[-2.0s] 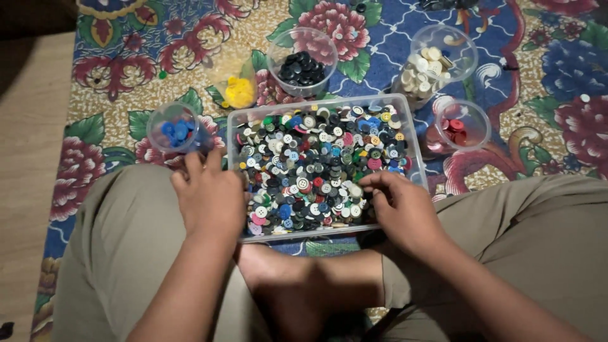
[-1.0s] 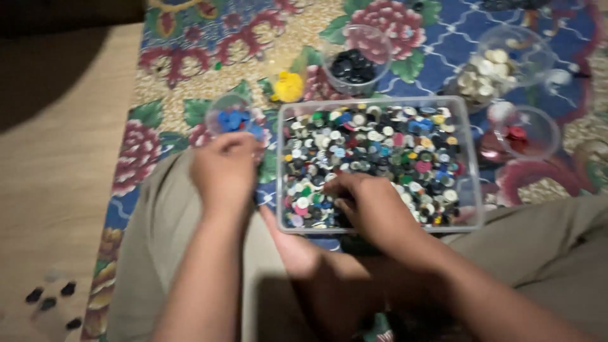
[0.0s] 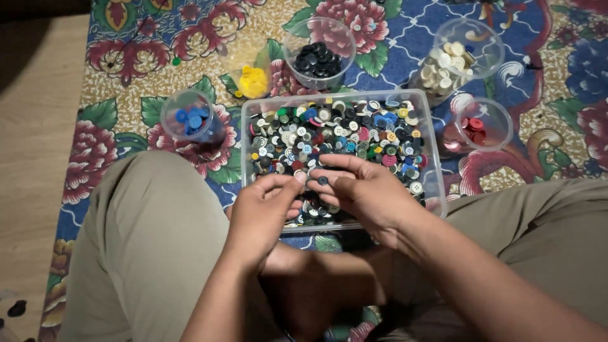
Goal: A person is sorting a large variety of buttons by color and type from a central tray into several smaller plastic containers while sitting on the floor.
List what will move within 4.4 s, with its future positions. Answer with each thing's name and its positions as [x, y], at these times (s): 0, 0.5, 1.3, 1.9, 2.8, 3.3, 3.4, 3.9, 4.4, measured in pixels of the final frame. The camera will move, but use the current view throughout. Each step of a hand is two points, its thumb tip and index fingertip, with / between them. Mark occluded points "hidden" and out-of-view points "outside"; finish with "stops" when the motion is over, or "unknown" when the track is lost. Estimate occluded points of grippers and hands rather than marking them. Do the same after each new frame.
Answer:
light blue button: hidden hidden hidden hidden [299, 154] [260, 161] [251, 157] hidden hidden
left hand: [301, 178]/[299, 186] [316, 182]/[315, 188] [191, 129]/[205, 131] [315, 148]/[312, 142] [303, 162]/[291, 160] [262, 166]/[253, 162] [246, 161]/[240, 155] [264, 155]/[263, 137] [328, 176]/[326, 168]
right hand: [331, 181]/[322, 157] [334, 172]/[323, 124] [320, 175]/[313, 135] [346, 171]/[328, 151] [385, 183]/[370, 167] [305, 212]/[303, 207] [307, 210]/[308, 208] [339, 172]/[328, 167] [349, 171]/[337, 141]

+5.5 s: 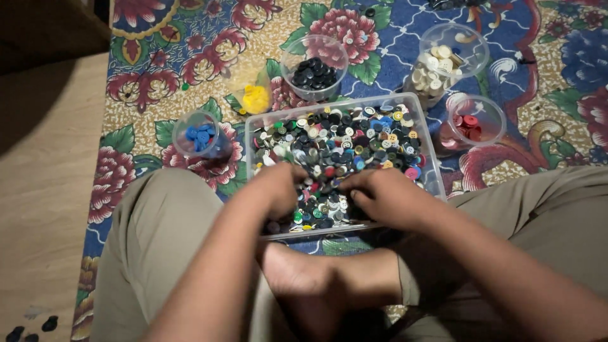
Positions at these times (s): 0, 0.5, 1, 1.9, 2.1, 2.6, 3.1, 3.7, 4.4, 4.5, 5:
white button: hidden hidden hidden hidden hidden hidden [316, 195] [328, 194] [341, 192] [343, 192] [348, 193]
left hand: [288, 197]/[307, 184] [310, 229]/[283, 202] [345, 198]/[301, 180] [287, 149]/[279, 150] [287, 186]/[291, 178] [317, 212]/[312, 194] [316, 204]/[314, 194] [331, 206]/[337, 200] [333, 201]/[339, 195] [336, 203]/[340, 196] [345, 203]/[344, 190]
right hand: [358, 196]/[344, 193] [372, 200]/[375, 196] [342, 204]/[366, 189] [363, 136]/[350, 125] [370, 180]/[354, 164] [373, 216]/[356, 205] [370, 216]/[357, 208] [368, 212]/[354, 205] [360, 211]/[348, 202] [357, 209]/[351, 197] [349, 199]/[349, 186]

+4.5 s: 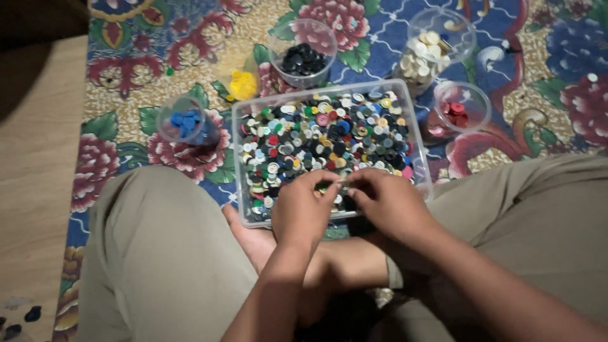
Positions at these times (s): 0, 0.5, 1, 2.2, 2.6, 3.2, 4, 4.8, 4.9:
white button: [342, 181] [347, 181] [473, 49] hidden hidden hidden hidden hidden hidden
left hand: [335, 191]/[339, 185] [344, 191]/[343, 178] [318, 195]/[325, 188] [306, 182]/[313, 159] [319, 191]/[322, 166] [322, 198]/[322, 167] [324, 193]/[324, 171] [317, 182]/[318, 180] [315, 180]/[316, 179]
right hand: [355, 197]/[350, 186] [348, 187]/[348, 175] [489, 51]/[468, 57] [361, 166]/[354, 156] [333, 195]/[328, 175] [359, 169]/[358, 157] [356, 172]/[359, 164] [336, 189]/[338, 179] [336, 191]/[338, 179]

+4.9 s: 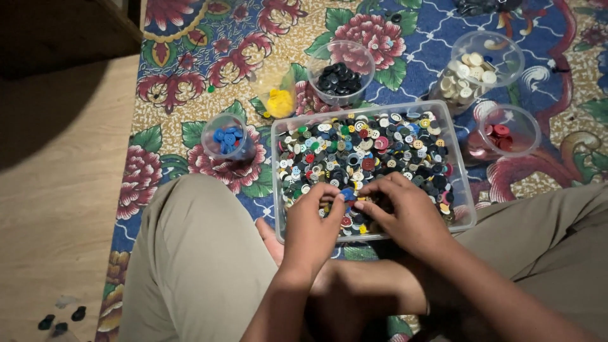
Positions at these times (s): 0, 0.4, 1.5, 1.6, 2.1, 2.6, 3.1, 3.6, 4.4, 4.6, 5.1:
blue button: hidden hidden hidden hidden hidden [400, 137] [418, 164] [344, 196] [287, 175] [208, 130] hidden
left hand: [339, 199]/[341, 197] [342, 204]/[340, 202] [300, 167]/[292, 146] [340, 191]/[328, 164] [338, 210]/[331, 185] [333, 212]/[329, 183] [331, 204]/[332, 185] [346, 212]/[343, 206] [289, 182]/[289, 181] [218, 138]/[216, 138] [319, 171]/[307, 155]
right hand: [361, 209]/[364, 197] [362, 208]/[363, 197] [381, 176]/[400, 148] [364, 173]/[376, 147] [411, 162]/[405, 150] [402, 152]/[407, 144] [422, 164]/[425, 154] [347, 198]/[350, 180] [398, 172]/[397, 159] [405, 174]/[403, 168] [374, 179]/[368, 169]

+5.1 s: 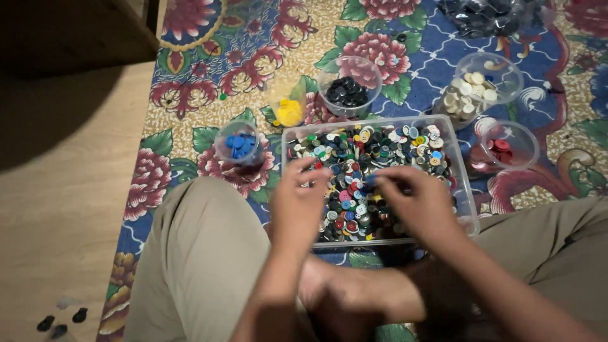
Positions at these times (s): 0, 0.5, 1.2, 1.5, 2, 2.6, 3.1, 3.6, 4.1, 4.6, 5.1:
left hand: [331, 176]/[319, 161] [305, 183]/[312, 176] [328, 188]/[316, 164] [331, 201]/[315, 169] [340, 217]/[329, 187] [356, 216]/[347, 196] [360, 246]/[379, 236] [345, 198]/[358, 166] [348, 222]/[355, 193] [361, 236]/[362, 231] [340, 190]/[343, 159]
right hand: [382, 185]/[376, 176] [378, 183]/[374, 176] [383, 192]/[366, 174] [390, 166]/[393, 144] [353, 216]/[350, 208] [366, 188]/[351, 174] [421, 230]/[409, 234] [441, 177]/[423, 167] [409, 202]/[389, 184] [379, 219]/[364, 205] [364, 201]/[341, 187]

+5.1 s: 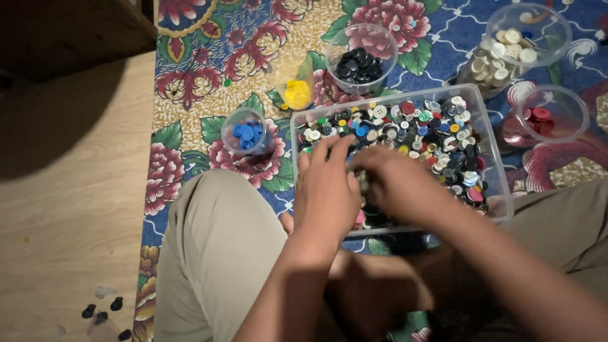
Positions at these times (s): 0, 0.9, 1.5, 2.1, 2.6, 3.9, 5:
left hand: [348, 175]/[350, 140] [341, 204]/[351, 181] [346, 208]/[355, 187] [362, 194]/[372, 173] [363, 199]/[369, 187] [330, 190]/[331, 185] [392, 178]/[385, 160]
right hand: [377, 184]/[351, 169] [392, 190]/[363, 163] [411, 164]/[415, 151] [443, 156]/[444, 154] [409, 170]/[411, 165] [460, 196]/[454, 176] [455, 149]/[428, 133]

